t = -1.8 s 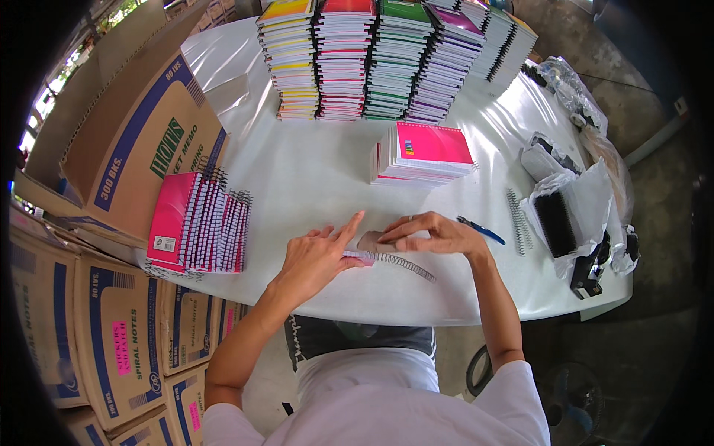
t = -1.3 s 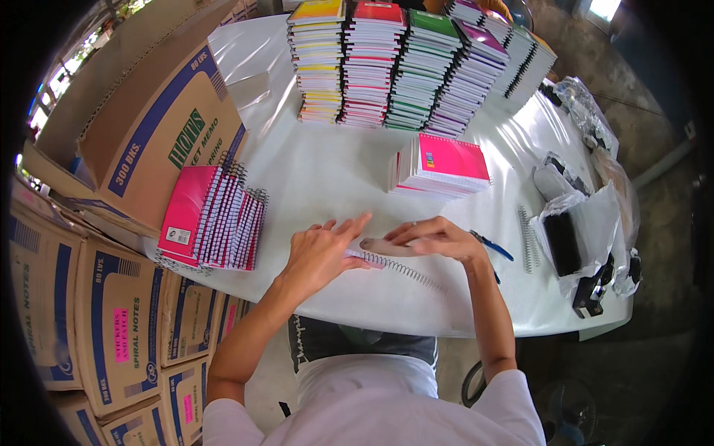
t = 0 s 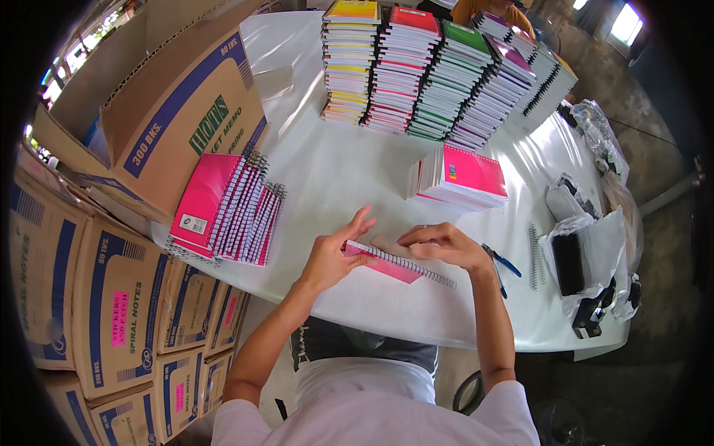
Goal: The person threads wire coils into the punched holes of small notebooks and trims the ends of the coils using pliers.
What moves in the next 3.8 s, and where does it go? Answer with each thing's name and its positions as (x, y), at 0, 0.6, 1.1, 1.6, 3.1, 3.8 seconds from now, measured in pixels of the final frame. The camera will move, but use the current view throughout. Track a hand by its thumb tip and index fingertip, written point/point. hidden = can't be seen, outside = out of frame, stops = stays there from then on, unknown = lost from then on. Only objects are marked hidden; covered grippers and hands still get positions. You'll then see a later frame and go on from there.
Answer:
pink notebook: (382, 263) (384, 267) (388, 261) (370, 235) (206, 197) (204, 192)
wire coil: (402, 262) (395, 266) (396, 250) (383, 237) hidden hidden
brown pad: (390, 245) (381, 241) (412, 237) stops
blue-handled pliers: (499, 265) (499, 265) (497, 266) (396, 289) (477, 256) (477, 256)
left hand: (374, 263)/(366, 203) (372, 261)/(355, 204) (374, 261)/(378, 231) (374, 260)/(375, 223) (219, 256)/(209, 225) (218, 272)/(179, 238)
right hand: (410, 254)/(401, 249) (399, 255)/(393, 242) (489, 277)/(502, 254) (388, 301)/(395, 271) (261, 187)/(235, 170) (294, 183)/(276, 164)

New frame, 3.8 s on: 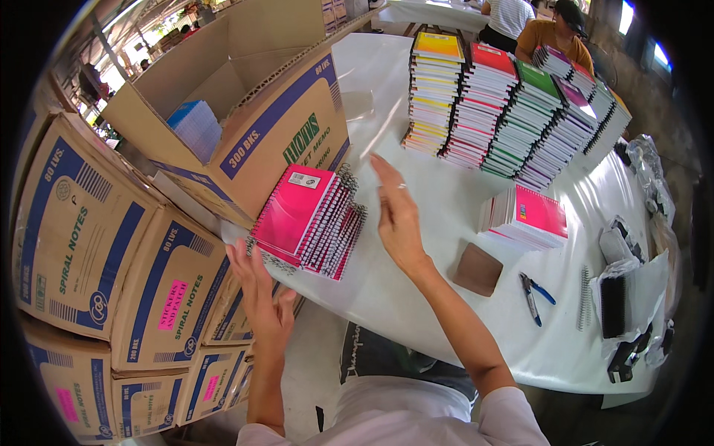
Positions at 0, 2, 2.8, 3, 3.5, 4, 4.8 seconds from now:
brown pad: (476, 270) (476, 270) (476, 270) (480, 271) (521, 312) stops
left hand: (298, 282)/(265, 244) (337, 288)/(302, 276) (329, 304)/(308, 282) (449, 311)/(462, 277) (521, 243)/(535, 217) (526, 233)/(531, 214) (524, 233)/(535, 213)
right hand: (379, 209)/(365, 188) (353, 229)/(342, 203) (395, 240)/(393, 216) (458, 285)/(465, 259) (506, 321)/(526, 295) (551, 247)/(552, 238) (559, 238)/(558, 231)

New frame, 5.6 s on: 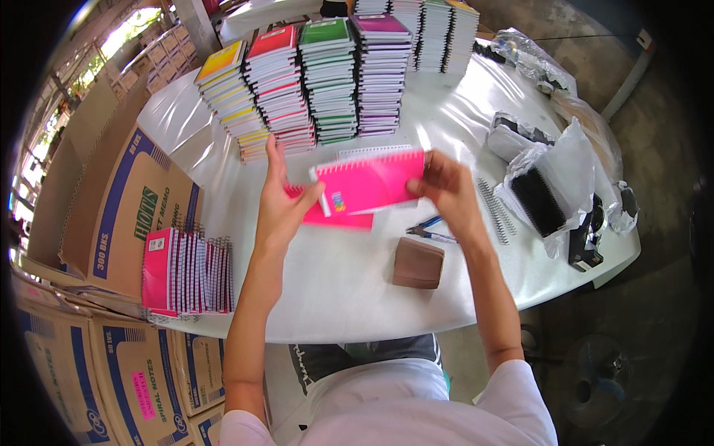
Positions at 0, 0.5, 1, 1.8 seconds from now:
pink notebook: (370, 183) (337, 264) (345, 272) (346, 273)
loose pink cover sheet: (332, 216) (343, 279) hidden hidden
left hand: (317, 176)/(270, 134) (305, 275)/(284, 235) (355, 287)/(360, 247) (361, 276)/(365, 238)
right hand: (406, 186)/(404, 168) (366, 267)/(365, 258) (451, 216)/(452, 197) (415, 254)/(405, 239)

